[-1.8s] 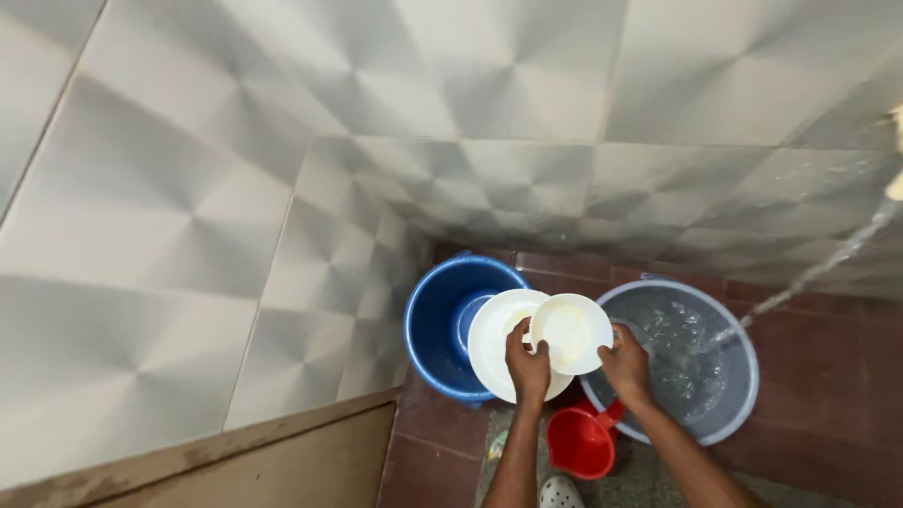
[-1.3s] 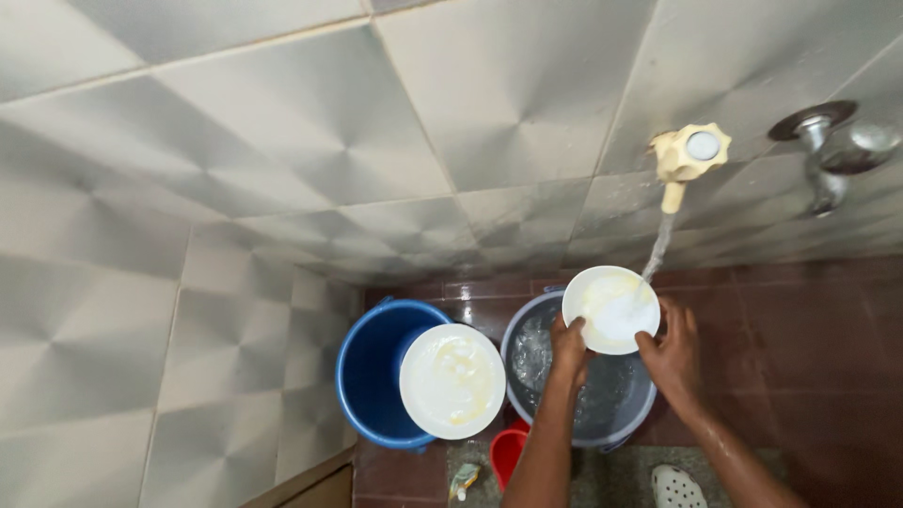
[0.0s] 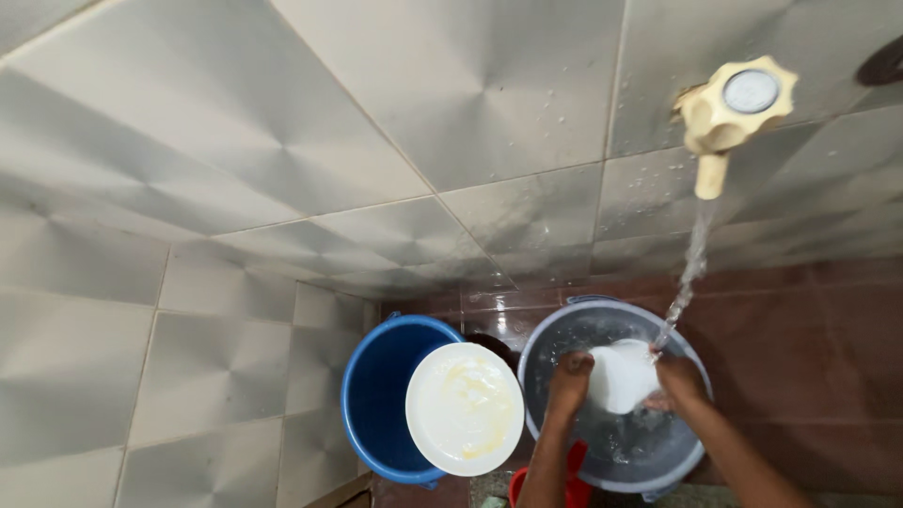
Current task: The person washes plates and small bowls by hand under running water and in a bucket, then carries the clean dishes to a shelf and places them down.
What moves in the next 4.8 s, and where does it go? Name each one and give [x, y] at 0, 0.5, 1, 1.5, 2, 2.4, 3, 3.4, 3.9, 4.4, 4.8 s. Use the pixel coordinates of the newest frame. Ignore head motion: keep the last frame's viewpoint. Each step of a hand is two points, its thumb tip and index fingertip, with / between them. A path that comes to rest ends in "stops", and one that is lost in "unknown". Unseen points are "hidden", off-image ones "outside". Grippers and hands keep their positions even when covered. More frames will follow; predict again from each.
white plastic bowl: [624, 375] [658, 338] [655, 322] [683, 292] [678, 279] [708, 282] [671, 283] [670, 287] [695, 255] [694, 292] [705, 259]
left hand: [591, 359]/[582, 356] [587, 318]/[613, 323] [620, 294]/[665, 292] [677, 290]/[685, 303] [638, 318]/[637, 274] [637, 240]/[650, 235] [591, 253]/[643, 227] [612, 255]/[653, 252] [626, 241]/[637, 223] [629, 279]/[675, 268] [636, 267]/[672, 254]
right hand: [656, 348]/[654, 364] [726, 330]/[709, 336] [658, 304]/[664, 268] [706, 273]/[727, 258] [761, 273]/[719, 270] [631, 313]/[622, 300] [626, 292]/[619, 294] [685, 259]/[657, 281] [644, 308]/[640, 287] [635, 308]/[640, 293] [747, 319]/[714, 312]

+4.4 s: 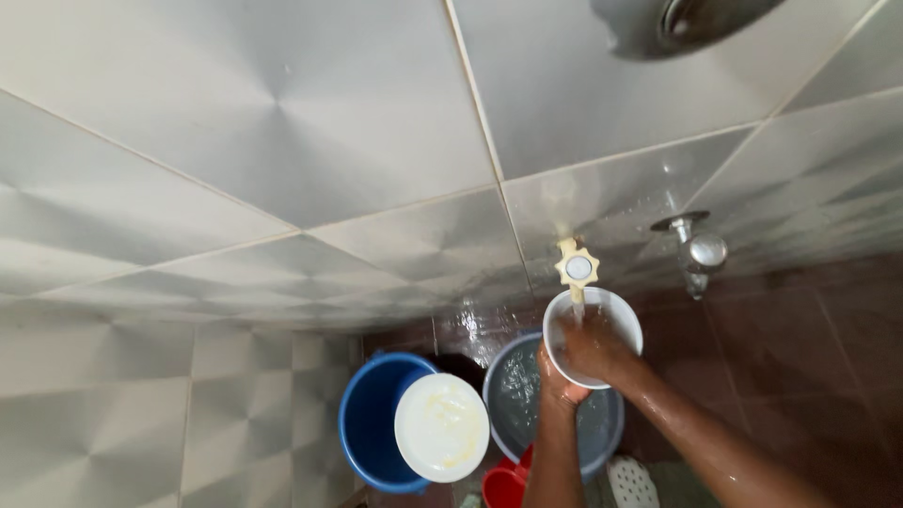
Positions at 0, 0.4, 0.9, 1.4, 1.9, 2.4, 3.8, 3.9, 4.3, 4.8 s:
white plastic bowl: [593, 336] [595, 317] [596, 328] [670, 341] [577, 360] [510, 349] [533, 401] [545, 398] [579, 423] [581, 415]
left hand: [552, 327]/[581, 318] [555, 320]/[578, 309] [561, 333]/[574, 339] [590, 309]/[593, 314] [570, 365]/[561, 366] [469, 357]/[488, 351] [521, 390]/[508, 395] [535, 389]/[520, 392] [548, 360]/[560, 367] [559, 355]/[556, 375]
right hand: [554, 350]/[558, 337] [617, 359]/[600, 354] [623, 369]/[612, 368] [671, 378]/[667, 376] [607, 340]/[599, 322] [565, 408]/[556, 394] [595, 370]/[589, 362] [599, 370]/[594, 367] [597, 383]/[595, 380] [615, 335]/[605, 323]

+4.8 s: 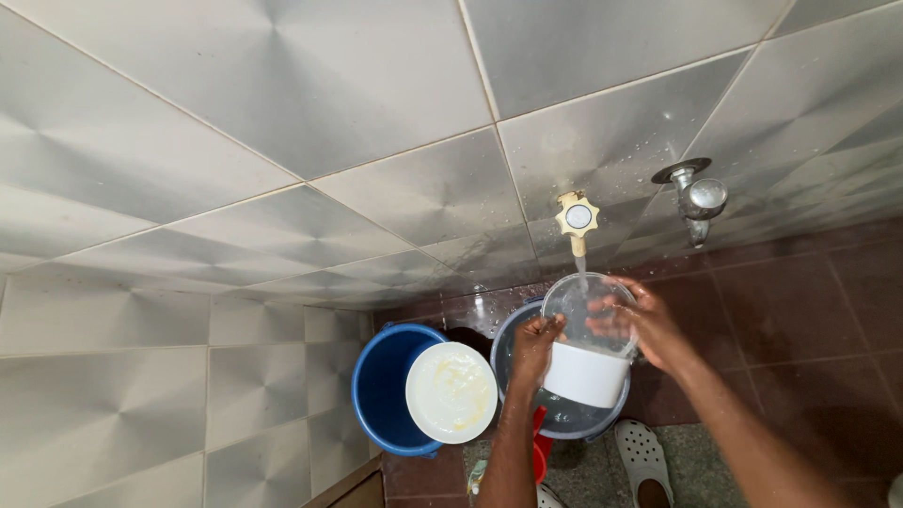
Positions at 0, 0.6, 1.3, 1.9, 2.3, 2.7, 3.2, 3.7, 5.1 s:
white plastic bowl: [586, 374] [561, 393] [563, 443] [570, 378] [561, 410] [606, 396] [613, 372] [584, 388] [582, 388]
clear round plastic lid: [590, 315] [575, 290] [585, 341] [599, 285] [642, 338] [636, 338] [631, 330] [602, 384] hidden
left hand: [563, 316]/[560, 336] [519, 348]/[515, 379] [537, 369]/[547, 363] [517, 327]/[529, 345] [507, 362]/[529, 374] [546, 346]/[560, 372] [583, 373]/[568, 349] [529, 367]/[570, 356] [521, 364]/[537, 353]
right hand: [618, 292]/[607, 282] [602, 290]/[605, 281] [587, 384]/[585, 382] [605, 304]/[601, 283] [668, 331]/[655, 324] [656, 366]/[646, 346] [657, 367]/[652, 344] [613, 461]/[592, 391] [568, 359]/[578, 341]

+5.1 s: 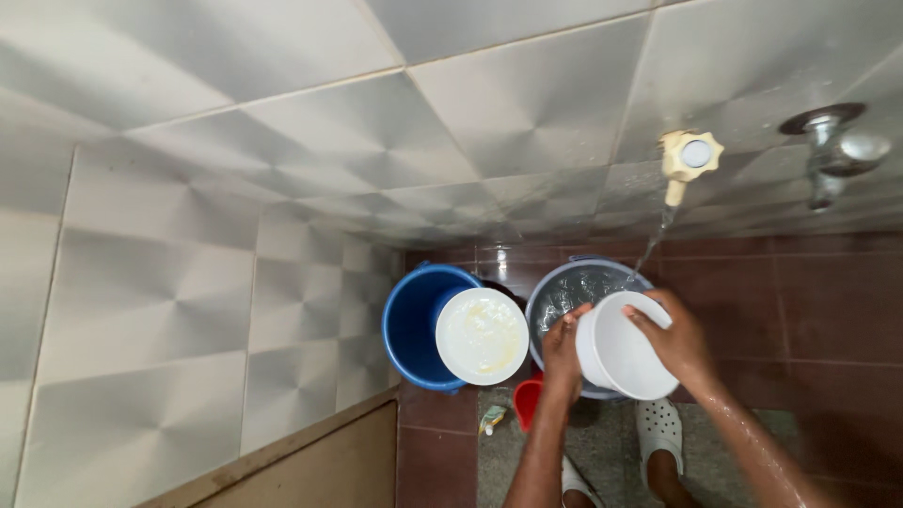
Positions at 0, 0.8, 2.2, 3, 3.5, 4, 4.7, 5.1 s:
white plastic bowl: [631, 346] [573, 329] [656, 363] [846, 447] [883, 478] [868, 464] [851, 420] [816, 350]
white plate: [483, 336] [484, 333] [494, 326] [669, 259] [703, 262] [696, 252] [666, 262] [625, 267]
left hand: [569, 313]/[585, 306] [474, 357]/[466, 362] [456, 355]/[447, 345] [625, 272]/[620, 260] [627, 266]/[630, 261] [614, 248]/[616, 246] [620, 268]/[617, 264] [563, 256]/[564, 260]
right hand: [623, 314]/[634, 298] [622, 319]/[620, 312] [703, 367]/[711, 372] [872, 452]/[866, 455] outside outside/[901, 471] [885, 415]/[841, 401] [843, 353]/[803, 346]

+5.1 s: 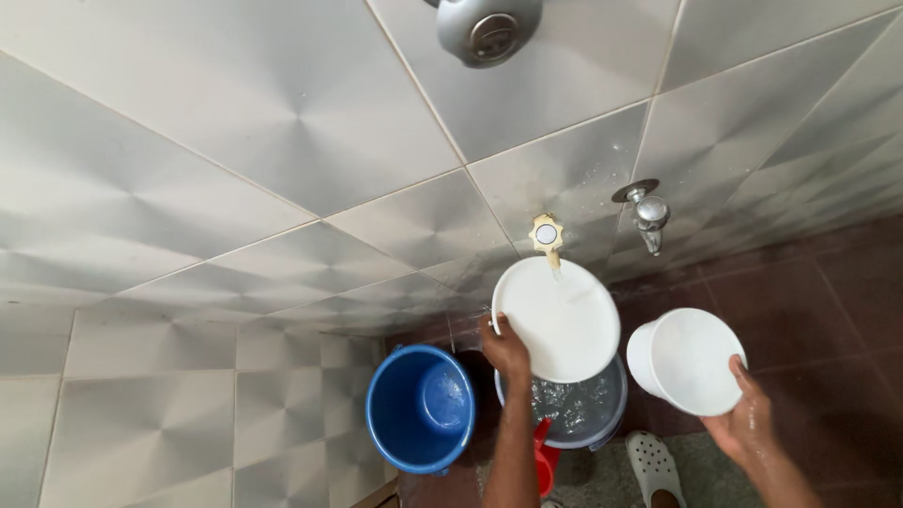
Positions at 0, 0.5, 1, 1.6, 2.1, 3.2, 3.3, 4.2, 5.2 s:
white plastic bowl: [689, 361] [781, 404] [708, 388] [606, 435] [486, 401] [472, 398] stops
white plate: [556, 319] [600, 300] [543, 310] [571, 317] [526, 317] [542, 320] [556, 320] [769, 356] [758, 383]
white plate: hidden hidden hidden hidden hidden hidden hidden [601, 306] [623, 305]
left hand: [503, 320]/[506, 323] [570, 345]/[574, 336] [508, 342]/[500, 333] [571, 353]/[549, 337] [500, 348]/[496, 339] [501, 342]/[502, 335] [512, 343]/[513, 335] [551, 314]/[558, 317] [565, 302]/[566, 301]
right hand: [732, 358]/[715, 359] [827, 398]/[811, 386] [765, 370]/[747, 367] [618, 417]/[632, 407] [511, 384]/[513, 372] [620, 322]/[609, 319] [603, 326]/[615, 315] [811, 414]/[836, 406] [803, 413]/[816, 416]

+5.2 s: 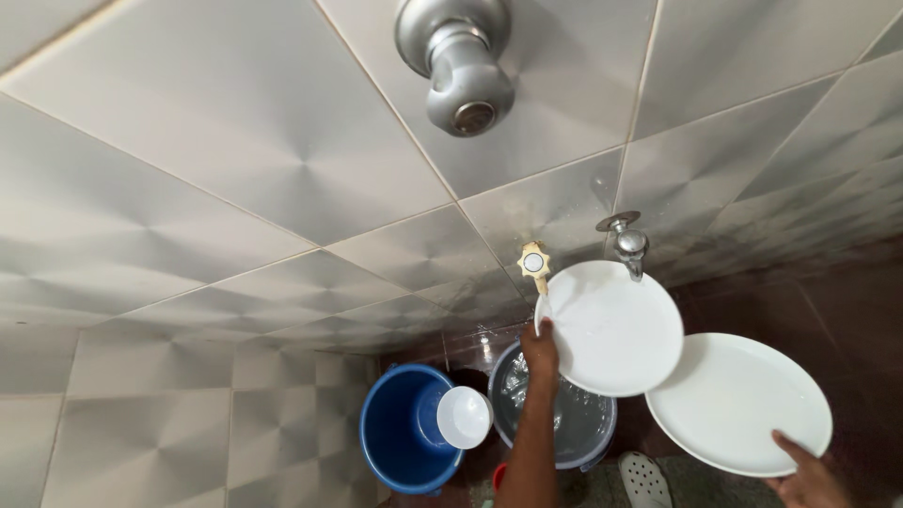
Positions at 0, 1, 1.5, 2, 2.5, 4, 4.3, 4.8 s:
white plate: [739, 405] [612, 382] [618, 386] [610, 398] [596, 401] [591, 386] [599, 399] [590, 398]
white plate: [610, 327] [570, 324] [578, 323] [592, 324] [574, 330] stops
left hand: [553, 324]/[554, 323] [554, 360]/[555, 357] [558, 354]/[558, 353] [565, 359]/[563, 347] [545, 368]/[546, 359] [523, 316]/[540, 328] [542, 331]/[556, 340] [522, 336]/[524, 341]
right hand: [781, 434]/[795, 437] [586, 362]/[593, 326] [546, 287]/[540, 248] [536, 349]/[528, 303] [528, 363]/[515, 320] [561, 357]/[540, 340] [539, 340]/[531, 308] [526, 355]/[509, 332]

